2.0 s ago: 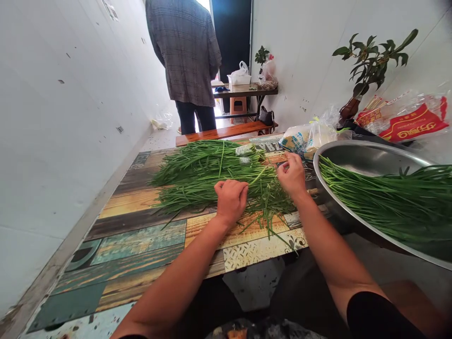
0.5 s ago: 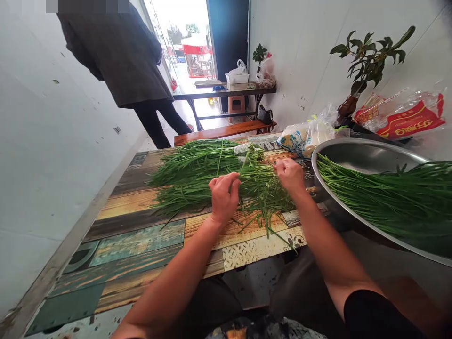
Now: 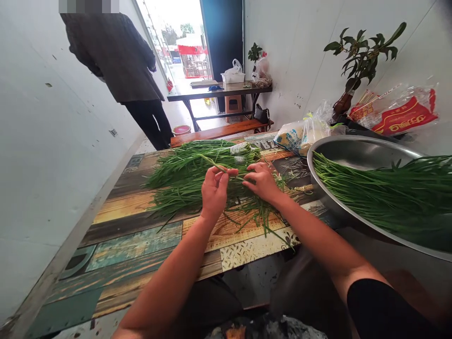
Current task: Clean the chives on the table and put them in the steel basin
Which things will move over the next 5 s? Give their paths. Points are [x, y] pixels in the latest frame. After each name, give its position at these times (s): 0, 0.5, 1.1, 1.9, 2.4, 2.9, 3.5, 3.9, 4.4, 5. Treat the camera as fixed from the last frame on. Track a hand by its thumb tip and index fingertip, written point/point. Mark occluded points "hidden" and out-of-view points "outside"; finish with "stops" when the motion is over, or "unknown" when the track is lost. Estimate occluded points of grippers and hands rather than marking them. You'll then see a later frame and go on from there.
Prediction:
handful of green chives: [218, 171] [214, 178] [225, 186] [225, 186] [225, 188] [225, 190] [232, 199] [185, 173] stops
left hand: [229, 174]/[228, 171] [223, 172]/[221, 180] [239, 181]/[239, 176] [239, 181]/[239, 183] [242, 182]/[243, 186] [243, 184]/[244, 187] [254, 196]/[259, 194] [174, 154]/[192, 162] [154, 146]/[166, 154] [166, 153]/[177, 159]
right hand: [243, 182]/[243, 180] [252, 172]/[252, 174] [251, 174]/[250, 177] [247, 178]/[246, 176] [255, 170]/[253, 172] [247, 182]/[245, 183] [242, 195]/[229, 182] [240, 198]/[230, 196] [203, 175]/[207, 178] [211, 173]/[210, 175]

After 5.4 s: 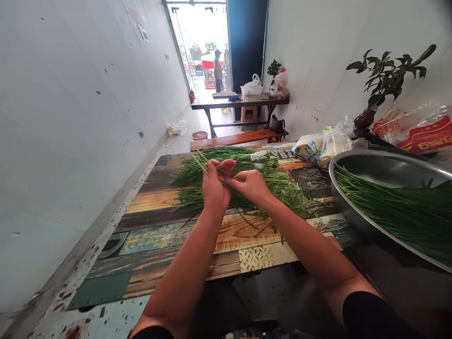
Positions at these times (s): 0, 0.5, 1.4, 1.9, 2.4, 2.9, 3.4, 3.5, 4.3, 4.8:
handful of green chives: [218, 176] [224, 175] [249, 191] [246, 187] [237, 182] [196, 171] [237, 186] [239, 190] stops
left hand: [209, 158]/[217, 164] [216, 157]/[223, 166] [267, 186]/[266, 187] [263, 184]/[261, 187] [254, 174]/[252, 178] [190, 154]/[196, 159] [254, 181]/[256, 175] [259, 185]/[263, 178] [262, 188]/[261, 191] [257, 185]/[256, 186]
right hand: [227, 179]/[234, 187] [248, 176]/[250, 180] [271, 169]/[250, 170] [281, 162]/[274, 176] [285, 162]/[282, 171] [277, 179]/[275, 178] [271, 179]/[266, 178] [269, 182]/[263, 180] [266, 183]/[266, 184] [275, 173]/[272, 176]

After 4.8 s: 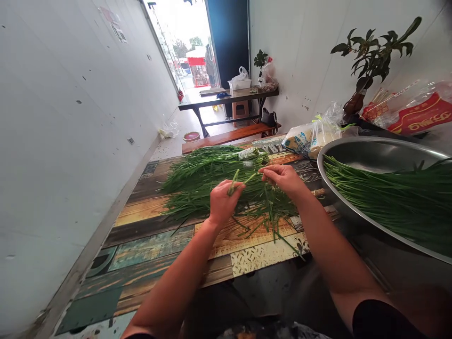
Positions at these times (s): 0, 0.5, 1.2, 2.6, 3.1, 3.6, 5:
handful of green chives: [226, 193] [191, 177] [210, 190] [220, 199] stops
left hand: [243, 185]/[242, 186] [185, 160]/[190, 166] [224, 180]/[227, 180] [240, 192]/[246, 189] [235, 191]/[243, 185] [237, 192]/[245, 187] [244, 192]/[246, 190]
right hand: [260, 171]/[259, 174] [268, 168]/[268, 172] [277, 166]/[281, 174] [255, 187]/[256, 190] [266, 171]/[262, 164] [250, 188]/[249, 190] [255, 181]/[254, 184]

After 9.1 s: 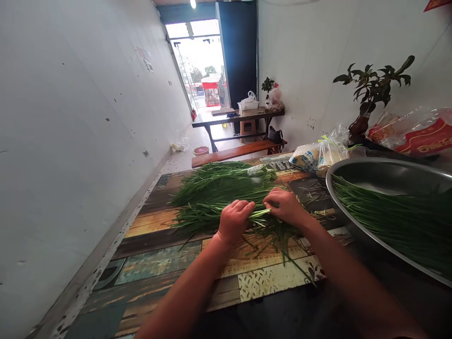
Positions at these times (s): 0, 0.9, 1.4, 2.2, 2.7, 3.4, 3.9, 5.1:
handful of green chives: [228, 217] [227, 215] [226, 214] [226, 214] [227, 215] [228, 215] [228, 215] [224, 208]
left hand: [251, 208]/[255, 205] [247, 211]/[254, 207] [248, 205]/[250, 205] [246, 207]/[251, 201] [245, 208]/[254, 201] [249, 212]/[257, 204] [249, 209]/[255, 208] [241, 201]/[244, 196]
right hand: [266, 203]/[264, 207] [265, 204]/[266, 208] [281, 184]/[281, 187] [268, 204]/[268, 208] [267, 207]/[268, 211] [269, 209]/[272, 214] [270, 201]/[277, 204] [281, 185]/[280, 184]

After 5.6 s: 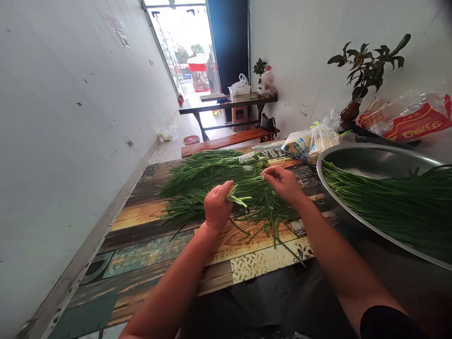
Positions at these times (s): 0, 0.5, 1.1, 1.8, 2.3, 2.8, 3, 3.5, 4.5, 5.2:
left hand: [232, 189]/[234, 182] [246, 196]/[250, 192] [250, 199]/[252, 197] [247, 196]/[248, 196] [244, 194]/[245, 192] [231, 189]/[233, 183] [234, 191]/[236, 183] [242, 194]/[244, 186] [242, 196]/[246, 193] [238, 191]/[241, 189]
right hand: [265, 176]/[262, 176] [255, 185]/[254, 181] [251, 188]/[268, 196] [256, 178]/[265, 190] [258, 181]/[259, 190] [268, 180]/[267, 179] [268, 181]/[265, 179] [260, 187]/[258, 187] [283, 168]/[281, 169] [264, 183]/[262, 180]

